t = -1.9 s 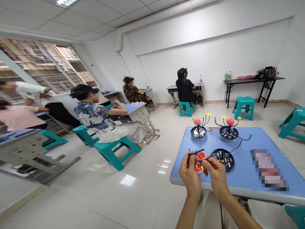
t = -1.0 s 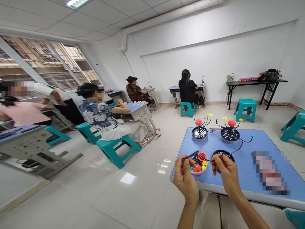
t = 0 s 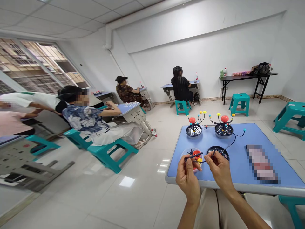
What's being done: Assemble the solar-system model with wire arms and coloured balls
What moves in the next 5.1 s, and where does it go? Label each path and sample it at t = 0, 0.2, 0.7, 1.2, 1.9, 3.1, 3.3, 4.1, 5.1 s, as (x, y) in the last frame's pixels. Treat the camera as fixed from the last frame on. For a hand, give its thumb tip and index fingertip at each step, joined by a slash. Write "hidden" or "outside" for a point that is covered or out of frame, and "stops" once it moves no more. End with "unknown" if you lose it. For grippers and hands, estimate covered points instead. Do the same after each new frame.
curved black wire arm: (208, 160) (209, 160) (214, 162) (229, 156) (228, 155) (226, 155) (226, 155) (226, 156) (223, 156)
straight black connector rod: (194, 156) (196, 155) (199, 157) (200, 161) (201, 161) (203, 161) (203, 162) (204, 163) (205, 166)
left hand: (189, 159)/(190, 156) (192, 159)/(193, 156) (194, 160)/(194, 158) (194, 163)/(194, 160) (195, 163)/(195, 160) (194, 162)/(195, 158) (194, 162)/(192, 156) (197, 165)/(197, 161) (200, 169)/(200, 164)
right hand: (205, 156)/(207, 161) (204, 156)/(206, 161) (203, 162)/(203, 165) (217, 156)/(217, 163) (216, 155)/(217, 162) (215, 156)/(218, 165) (215, 156)/(218, 165) (216, 157)/(220, 165) (212, 156)/(216, 166)

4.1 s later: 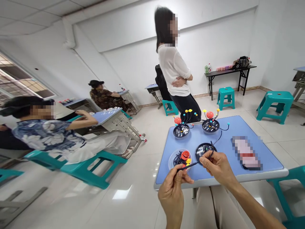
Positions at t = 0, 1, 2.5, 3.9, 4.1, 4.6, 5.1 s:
curved black wire arm: (210, 155) (207, 156) (224, 157) stops
straight black connector rod: (190, 165) (191, 168) (211, 152) stops
left hand: (181, 170)/(182, 165) (185, 173)/(185, 167) (203, 146)/(208, 145) (202, 150)/(205, 152) (201, 150)/(205, 151) (170, 159)/(175, 156) (168, 165)/(172, 164)
right hand: (200, 158)/(205, 166) (196, 158)/(202, 167) (213, 152)/(212, 152) (226, 165)/(217, 147) (230, 161)/(224, 144) (185, 154)/(186, 158) (178, 153)/(180, 155)

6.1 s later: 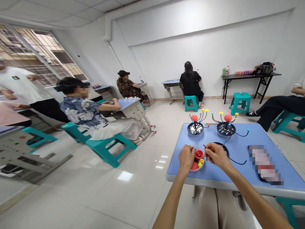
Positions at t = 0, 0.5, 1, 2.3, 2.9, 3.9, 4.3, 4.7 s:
curved black wire arm: (206, 149) (203, 146) (202, 142) (216, 160) (223, 154) (223, 156) (222, 156) (225, 154)
straight black connector rod: (192, 149) (189, 147) (191, 152) (202, 168) (205, 165) (206, 165) (207, 165) (208, 164)
left hand: (193, 149)/(194, 151) (191, 146)/(193, 147) (191, 155)/(195, 151) (200, 171)/(201, 166) (198, 171)/(198, 166) (199, 170)/(200, 166) (202, 169)/(202, 165) (202, 168)/(202, 165)
right hand: (205, 150)/(205, 152) (200, 148)/(201, 149) (200, 144)/(200, 148) (214, 157)/(211, 162) (223, 154)/(219, 158) (223, 155)/(221, 161) (222, 155)/(221, 160) (220, 158)/(219, 162)

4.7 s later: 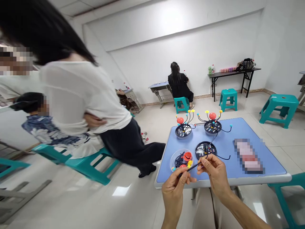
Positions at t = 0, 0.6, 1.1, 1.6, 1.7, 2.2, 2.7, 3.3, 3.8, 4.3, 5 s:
curved black wire arm: (207, 154) (211, 135) (205, 134) (202, 127) (201, 128) (199, 128) (199, 129) (199, 128) (199, 128) (199, 129) (199, 132)
straight black connector rod: (193, 167) (201, 146) (203, 145) (204, 143) (204, 143) (203, 142) (203, 142) (203, 141) (203, 141) (204, 143) (205, 144)
left hand: (186, 173)/(187, 169) (204, 148)/(206, 144) (205, 144)/(205, 142) (205, 144)/(205, 142) (205, 144)/(206, 142) (204, 144)/(205, 142) (205, 142)/(206, 141) (205, 143)/(205, 141) (204, 144)/(205, 142) (205, 144)/(206, 143) (205, 144)/(207, 148)
right hand: (202, 160)/(202, 163) (205, 139)/(207, 138) (205, 137)/(205, 135) (204, 137)/(203, 137) (204, 138)/(203, 138) (201, 137)/(201, 138) (200, 136)/(202, 137) (200, 135)/(201, 136) (200, 135)/(201, 136) (200, 137)/(201, 138) (202, 140)/(203, 140)

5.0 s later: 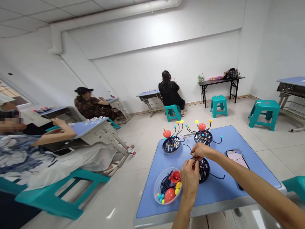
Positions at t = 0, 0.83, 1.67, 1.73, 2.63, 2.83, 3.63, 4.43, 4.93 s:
curved black wire arm: (189, 147) (189, 139) (188, 140) (188, 140) (194, 151) (196, 150) (198, 150) (196, 148) (194, 141)
straight black connector rod: (195, 160) (193, 154) (185, 158) (185, 159) (184, 164) (186, 165) (186, 166) (188, 163) (192, 157)
left hand: (196, 161)/(198, 165) (195, 162)/(198, 164) (183, 166)/(185, 163) (183, 165)/(185, 163) (180, 174)/(180, 168) (183, 174)/(183, 166) (181, 180)/(184, 169) (187, 169)/(188, 161) (194, 164)/(188, 155)
right hand: (192, 156)/(193, 156) (186, 143)/(189, 147) (183, 145)/(186, 150) (183, 145)/(187, 150) (191, 151)/(190, 154) (193, 152)/(192, 155) (193, 152)/(194, 154) (192, 150)/(196, 155) (189, 148)/(194, 149)

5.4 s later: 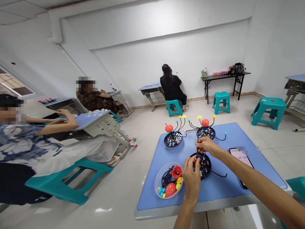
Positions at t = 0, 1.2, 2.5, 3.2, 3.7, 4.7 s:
curved black wire arm: hidden hidden hidden (163, 168) (169, 162) (207, 170)
left hand: (197, 159)/(198, 156) (198, 166)/(197, 160) (153, 180)/(157, 177) (154, 180)/(158, 176) (165, 175)/(169, 177) (169, 173)/(171, 176)
right hand: (193, 145)/(197, 146) (197, 152)/(198, 149) (168, 172)/(170, 175) (169, 162)/(170, 165) (175, 167)/(173, 168) (205, 176)/(203, 179)

